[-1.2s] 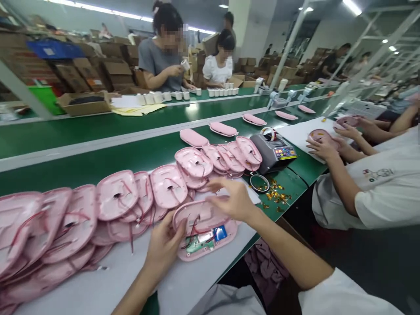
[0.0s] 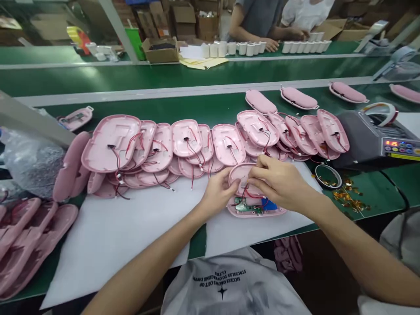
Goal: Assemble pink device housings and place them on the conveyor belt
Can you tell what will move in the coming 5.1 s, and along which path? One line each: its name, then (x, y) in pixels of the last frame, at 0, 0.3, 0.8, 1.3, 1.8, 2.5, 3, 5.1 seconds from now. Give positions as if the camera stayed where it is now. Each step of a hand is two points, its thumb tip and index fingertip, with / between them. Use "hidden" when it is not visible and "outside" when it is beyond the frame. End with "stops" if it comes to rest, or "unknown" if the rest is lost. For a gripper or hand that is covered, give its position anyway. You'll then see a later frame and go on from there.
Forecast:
pink housing cover with wires: (248, 179) (244, 181) (251, 182) (246, 173) (252, 172) (246, 171) (272, 206) hidden
small piece of amber tape: hidden hidden (238, 181) (234, 172) (238, 174) (234, 178) hidden hidden
left hand: (243, 181)/(243, 176) (241, 182)/(244, 175) (239, 183)/(240, 176) (238, 174)/(233, 171) (236, 173)/(236, 164) (238, 189)/(235, 170) (237, 203)/(251, 197) (248, 252)/(268, 233)
right hand: (253, 180)/(255, 184) (244, 177)/(249, 179) (249, 172)/(253, 170) (399, 157)/(370, 165) (315, 178)/(313, 182) (239, 185)/(252, 189) (274, 210)/(278, 186) (285, 162)/(290, 154)

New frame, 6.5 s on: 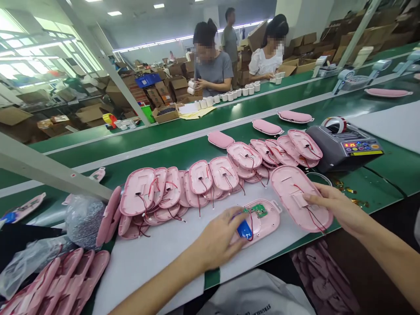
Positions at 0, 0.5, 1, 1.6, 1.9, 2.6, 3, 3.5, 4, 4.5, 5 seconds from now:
pink housing base with circuit board and battery: (255, 222) (238, 240) (246, 236) (250, 235) stops
pink housing cover with wires: (300, 199) (276, 198) (288, 214) (277, 205) (242, 211) (238, 218) (241, 213) (240, 209) (239, 206) (237, 216) (238, 218)
small piece of amber tape: hidden hidden hidden hidden hidden hidden hidden hidden (358, 162) (292, 191) (229, 220)
left hand: (245, 237)/(249, 213) (288, 277)/(288, 241) (235, 245)/(240, 243) (224, 223)/(225, 225) (233, 222)/(236, 225) (232, 221)/(216, 213) (231, 218)/(222, 207) unknown
right hand: (298, 194)/(290, 187) (280, 189)/(273, 190) (301, 206)/(308, 213) (277, 191)/(274, 192) (245, 201)/(242, 200) (240, 205)/(237, 202) (232, 209)/(229, 204) (352, 153)/(341, 161) (357, 158)/(357, 164) (232, 212)/(239, 215) (232, 209)/(240, 200)

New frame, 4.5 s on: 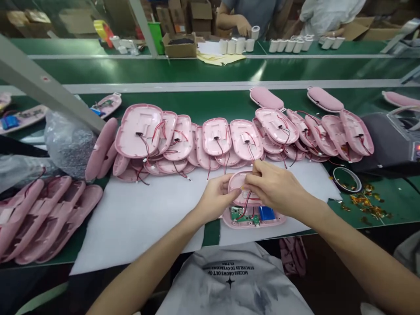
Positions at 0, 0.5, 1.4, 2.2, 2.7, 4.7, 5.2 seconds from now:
pink housing cover with wires: (253, 188) (253, 189) hidden (245, 181) (254, 194) hidden hidden
pink housing base with circuit board and battery: hidden hidden hidden hidden hidden (151, 100) (161, 108)
small piece of amber tape: (325, 179) (241, 189) hidden (232, 186) (237, 195) hidden hidden
right hand: (247, 182)/(253, 186) (246, 179)/(258, 171) (416, 154)/(404, 163) (234, 198)/(235, 205) (286, 207)/(296, 198) (167, 97)/(173, 99) (167, 106)/(170, 107)

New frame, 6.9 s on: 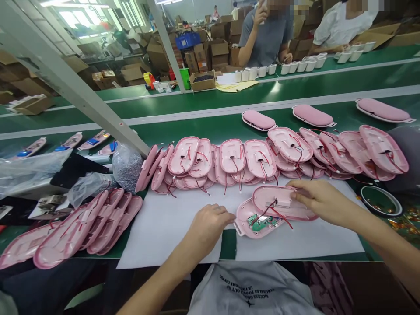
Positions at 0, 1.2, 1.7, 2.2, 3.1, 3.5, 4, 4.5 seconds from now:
pink housing cover with wires: (283, 202) (264, 193) (265, 197) (266, 207) (268, 203) (266, 205) (262, 196) hidden
left hand: (231, 220)/(238, 221) (254, 191)/(236, 188) (253, 193)/(235, 193) (258, 203)/(244, 194) (263, 198)/(249, 190) (261, 201)/(244, 190) (255, 192)/(246, 187) unknown
right hand: (292, 193)/(289, 195) (266, 182)/(265, 178) (255, 192)/(258, 190) (262, 198)/(255, 189) (257, 196)/(253, 184) (258, 197)/(256, 191) (361, 173)/(355, 171) outside

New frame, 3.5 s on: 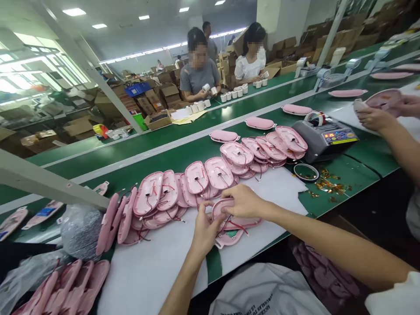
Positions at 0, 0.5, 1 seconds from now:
right hand: (224, 210)/(222, 204) (279, 163)/(278, 163) (337, 147)/(337, 148)

